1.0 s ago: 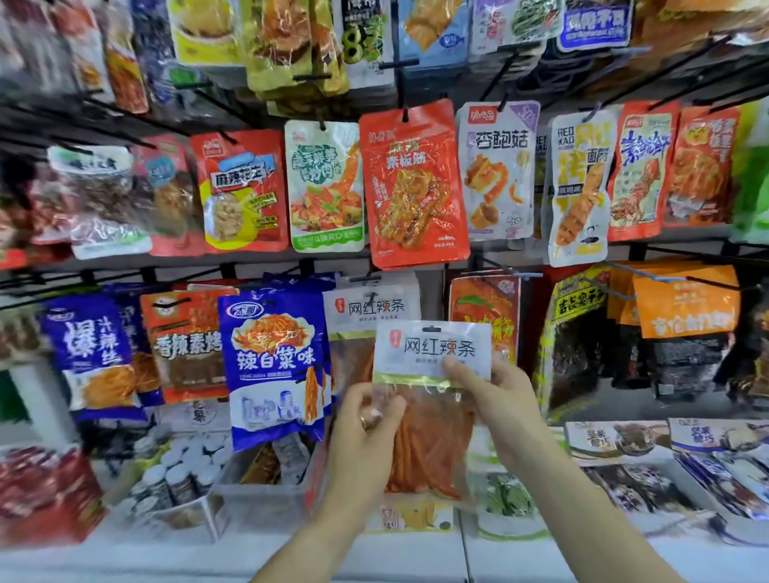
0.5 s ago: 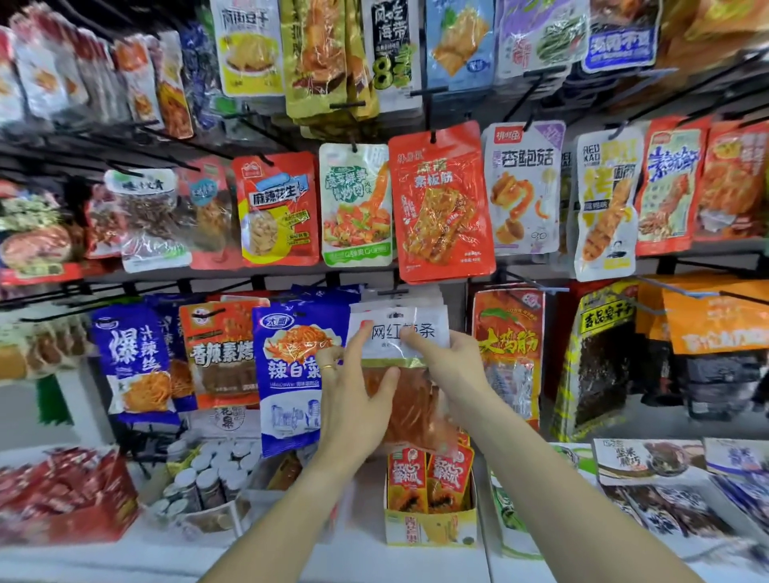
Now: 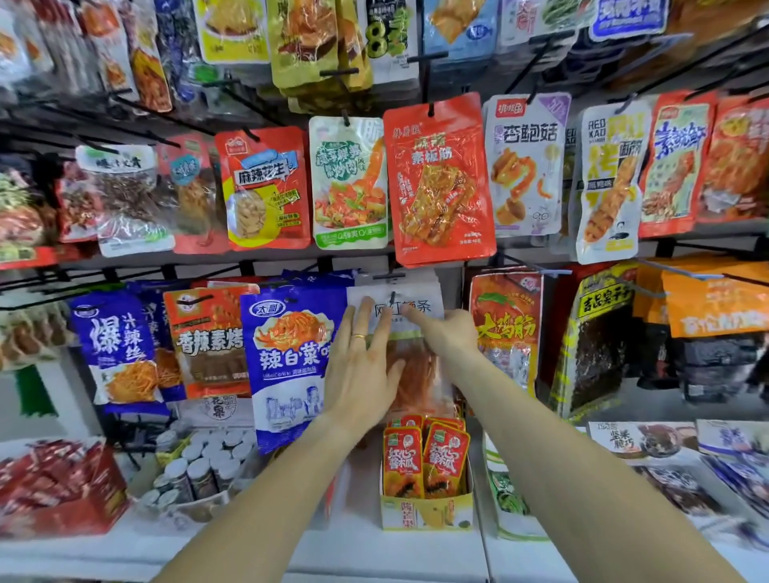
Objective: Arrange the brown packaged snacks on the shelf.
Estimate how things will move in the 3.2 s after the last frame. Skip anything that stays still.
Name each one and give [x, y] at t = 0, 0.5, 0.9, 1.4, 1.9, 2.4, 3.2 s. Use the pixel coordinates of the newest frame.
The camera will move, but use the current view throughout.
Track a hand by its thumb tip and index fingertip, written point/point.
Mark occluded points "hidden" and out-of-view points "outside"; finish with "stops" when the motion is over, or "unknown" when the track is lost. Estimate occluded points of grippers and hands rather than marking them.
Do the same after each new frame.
left hand: [401, 356]/[384, 305] [390, 381]/[382, 326] [421, 509]/[424, 486] [426, 502]/[416, 497] [422, 512]/[422, 484] outside [404, 535]/[409, 492]
right hand: [402, 301]/[436, 325] [425, 348]/[451, 336] [447, 467]/[461, 471] [461, 454]/[458, 440] [456, 469]/[456, 458] [455, 518]/[448, 500] [472, 518]/[458, 500]

